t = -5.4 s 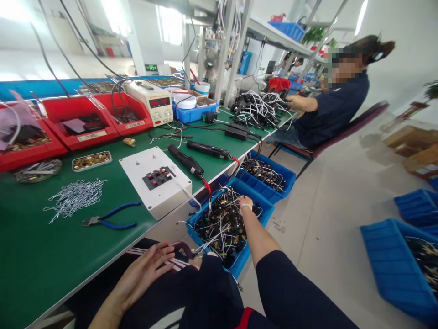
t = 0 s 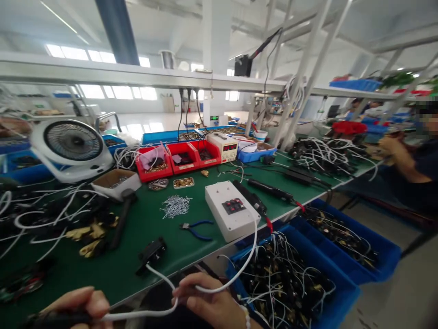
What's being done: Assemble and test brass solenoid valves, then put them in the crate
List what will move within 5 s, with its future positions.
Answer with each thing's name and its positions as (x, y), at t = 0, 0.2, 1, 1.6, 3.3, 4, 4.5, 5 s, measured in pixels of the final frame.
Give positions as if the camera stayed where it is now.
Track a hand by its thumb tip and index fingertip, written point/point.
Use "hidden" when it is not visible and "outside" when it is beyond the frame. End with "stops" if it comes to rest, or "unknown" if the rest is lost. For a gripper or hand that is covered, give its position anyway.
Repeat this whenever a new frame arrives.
black valve actuator with white cable: (152, 253) (152, 253) (152, 253) (152, 253) (159, 244) (146, 249) (127, 277) (120, 288)
white test lead with black connector: (241, 271) (245, 268) (267, 243) (269, 242) hidden hidden hidden hidden
right hand: (189, 301)/(182, 282) (198, 275)/(190, 262) (244, 253)/(227, 257) (240, 258)/(223, 265) (235, 229)/(231, 229) (213, 184)/(216, 189) stops

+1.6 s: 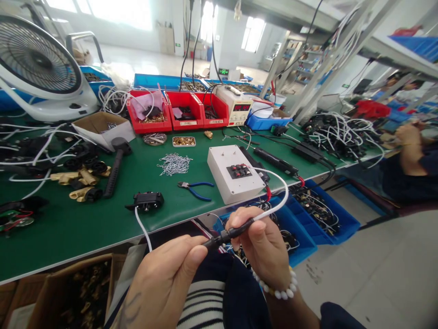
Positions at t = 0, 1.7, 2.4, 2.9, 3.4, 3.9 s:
black valve actuator with white cable: (147, 200) (158, 198) (147, 200) (130, 225) (123, 235) (124, 244)
left hand: (202, 245)/(217, 237) (153, 192)/(152, 186) (158, 205)/(136, 188) (154, 248)/(96, 204) (153, 257)/(83, 210) (156, 265)/(72, 218)
right hand: (257, 222)/(234, 226) (240, 193)/(233, 193) (221, 145)/(223, 151) stops

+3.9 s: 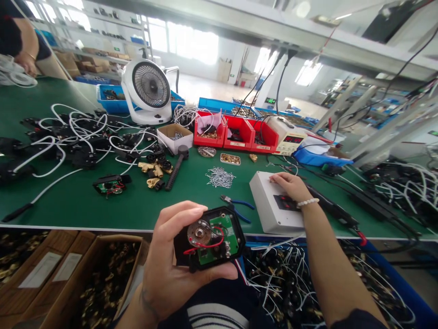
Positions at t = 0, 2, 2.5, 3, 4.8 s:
black valve actuator with white cable: (209, 239) hidden hidden (213, 209) hidden

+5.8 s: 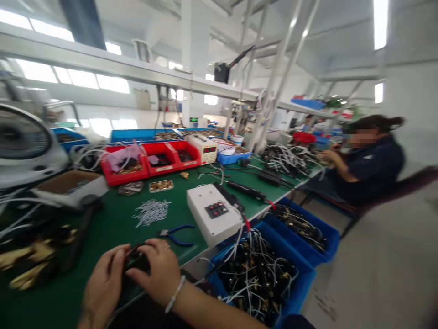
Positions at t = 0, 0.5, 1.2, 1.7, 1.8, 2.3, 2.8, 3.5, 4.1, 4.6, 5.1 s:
black valve actuator with white cable: (136, 260) (116, 267) (113, 269) (107, 263) (107, 263) (107, 263) (107, 263) (107, 263) (107, 263) (140, 244) (120, 253)
brass valve body with black collar: hidden hidden (62, 256) (52, 251) (54, 247) (69, 248) (130, 298) (133, 313) (143, 286) (150, 267) (136, 288)
right hand: (121, 279)/(134, 251) (131, 267)/(135, 248) (131, 264)/(136, 247) (143, 261)/(145, 243) (144, 269)/(141, 254) (129, 285)/(119, 277) (146, 300)/(122, 285) outside/(123, 288) (154, 296)/(135, 275) (158, 263)/(145, 260) (138, 289)/(134, 271)

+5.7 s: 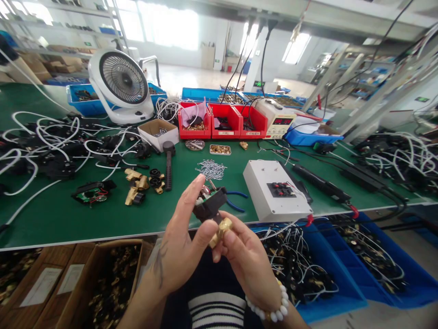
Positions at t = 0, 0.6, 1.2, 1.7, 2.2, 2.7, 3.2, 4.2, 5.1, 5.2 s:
black valve actuator with white cable: (209, 204) (217, 200) (226, 211) (193, 200) (193, 201) (193, 200) (193, 200) (205, 209) (200, 210) (200, 206)
brass valve body with black collar: (220, 229) (227, 227) (241, 241) (199, 215) (198, 217) (198, 214) (199, 214) (214, 236) (209, 228) (207, 222)
small metal retaining pin: hidden hidden hidden hidden hidden (221, 173) (210, 180) (207, 217) (199, 214) (202, 212)
left hand: (214, 221)/(203, 178) (226, 233)/(208, 190) (239, 244)/(217, 203) (199, 218)/(186, 197) (198, 223)/(187, 198) (197, 217)/(186, 195) (198, 218)/(187, 196) (217, 240)/(196, 195) (210, 230)/(197, 196) (207, 225)/(195, 195)
right hand: (224, 229)/(214, 213) (257, 214)/(228, 202) (261, 186)/(229, 189) (219, 177)/(219, 174) (215, 181)/(217, 179) (222, 174)/(219, 174) (212, 173)/(213, 173) (217, 210)/(211, 213) (206, 207)/(199, 207) (208, 200)/(208, 173)

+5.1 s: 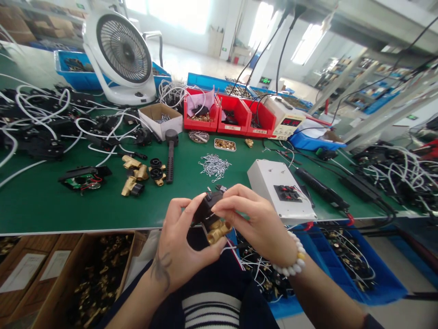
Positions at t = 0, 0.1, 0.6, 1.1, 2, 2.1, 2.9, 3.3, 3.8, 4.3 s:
black valve actuator with white cable: (208, 208) (206, 204) (201, 199) (202, 198) stops
brass valve body with black collar: (218, 229) (214, 222) (207, 213) stops
small metal retaining pin: (211, 216) (209, 211) hidden hidden (206, 207) stops
blue-handled pliers: (223, 189) (223, 189) (229, 197) (231, 203) (283, 162) (302, 158) (278, 174) (244, 192) (234, 193) (279, 169)
left hand: (219, 232)/(207, 194) (214, 225)/(202, 192) (209, 216)/(199, 188) (207, 217)/(200, 188) stops
right hand: (219, 208)/(211, 207) (219, 199)/(220, 170) (230, 195)/(230, 203) (236, 204)/(229, 194) (253, 180)/(252, 172) (264, 173)/(266, 164) (250, 183)/(249, 176) (242, 193)/(239, 187) (240, 194)/(235, 192) (255, 177)/(252, 173)

